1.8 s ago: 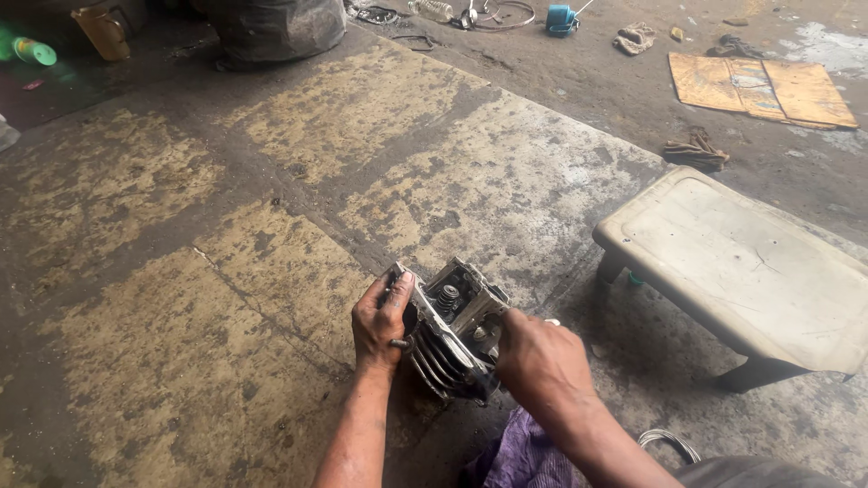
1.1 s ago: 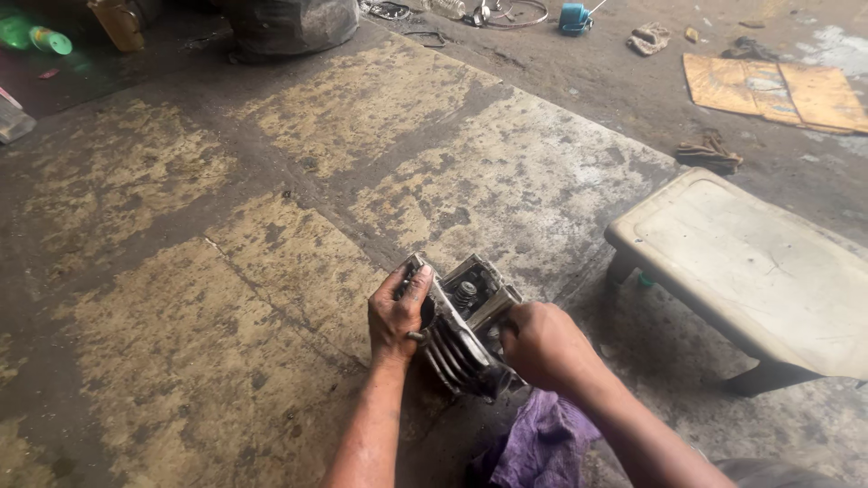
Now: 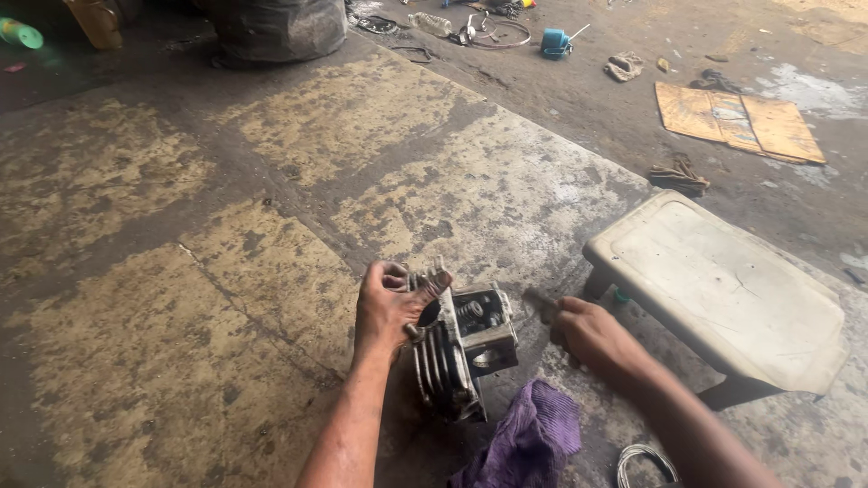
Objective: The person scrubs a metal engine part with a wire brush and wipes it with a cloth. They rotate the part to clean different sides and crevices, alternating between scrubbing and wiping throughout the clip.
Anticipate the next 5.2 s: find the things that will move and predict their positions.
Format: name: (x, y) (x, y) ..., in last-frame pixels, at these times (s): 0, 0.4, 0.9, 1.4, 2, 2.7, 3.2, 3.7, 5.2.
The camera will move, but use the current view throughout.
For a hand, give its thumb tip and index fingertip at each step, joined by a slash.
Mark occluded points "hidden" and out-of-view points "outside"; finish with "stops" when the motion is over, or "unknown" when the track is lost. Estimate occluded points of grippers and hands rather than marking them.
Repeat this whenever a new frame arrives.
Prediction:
finned metal engine cylinder head: (458, 346) (441, 344) (443, 327) (461, 332) (458, 335) (451, 335) (457, 337) (462, 342) (420, 318)
small wire brush: (545, 308) (520, 324) (553, 322) (524, 343) (519, 341) (508, 359) (513, 342) (516, 349) (479, 342)
left hand: (441, 281)/(406, 274) (403, 275)/(390, 264) (431, 291)/(392, 262) (459, 302)/(436, 273) (451, 299)/(426, 268) (437, 302)/(417, 277) (456, 308)/(439, 281) (457, 311)/(435, 273) (408, 301)/(372, 290)
right hand: (554, 324)/(546, 332) (511, 329)/(501, 341) (554, 320)/(545, 324) (528, 334)/(528, 348) (526, 335)/(530, 346) (520, 351)/(512, 357) (526, 350)/(514, 348) (526, 359)/(516, 359) (500, 341)/(495, 351)

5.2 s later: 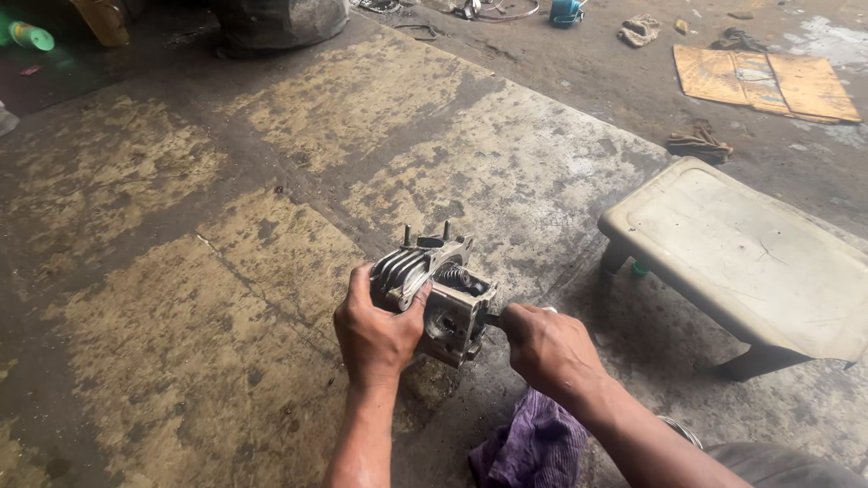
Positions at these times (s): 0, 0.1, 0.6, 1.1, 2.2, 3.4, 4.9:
small wire brush: (496, 320) (494, 317) (492, 316) (485, 311) (482, 318) (493, 312) (529, 301)
left hand: (425, 279)/(389, 269) (424, 279)/(390, 269) (421, 276)/(392, 270) (420, 273)/(390, 264) (419, 275)/(386, 268) (421, 276)/(388, 272) (425, 261)/(392, 255)
right hand: (518, 318)/(512, 329) (512, 316)/(500, 322) (507, 324)/(508, 338) (495, 313)/(502, 331) (489, 315)/(491, 338) (498, 316)/(500, 327) (542, 308)/(545, 305)

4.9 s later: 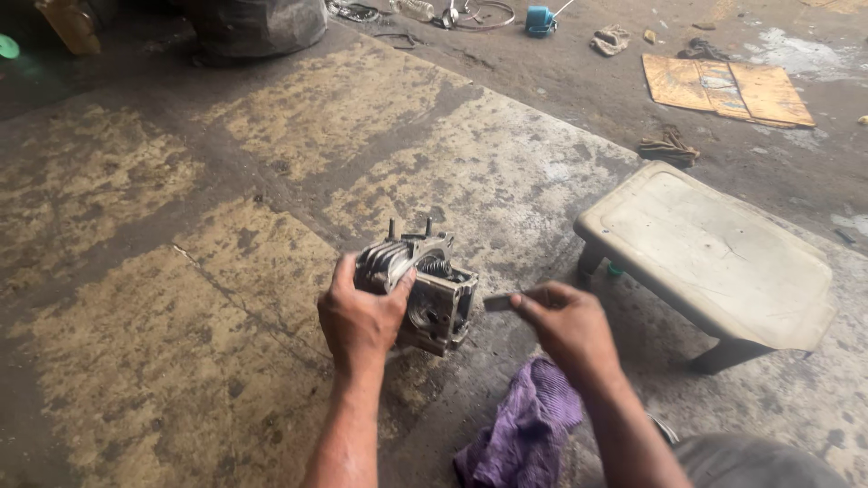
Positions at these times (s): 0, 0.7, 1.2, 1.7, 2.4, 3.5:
finned metal engine cylinder head: (418, 289) (400, 286) (400, 288) (394, 290) (399, 289) (413, 285)
small wire brush: (509, 302) (503, 267) (495, 284) (494, 282) (496, 275) (513, 276)
left hand: (406, 266)/(374, 262) (382, 262)/(359, 265) (389, 266)/(356, 265) (381, 267)/(347, 271) (385, 262)/(352, 266) (410, 261)/(372, 259)
right hand: (521, 309)/(524, 305) (503, 274)/(505, 258) (494, 284)/(500, 277) (487, 284)/(492, 280) (497, 271)/(500, 269) (534, 293)/(530, 288)

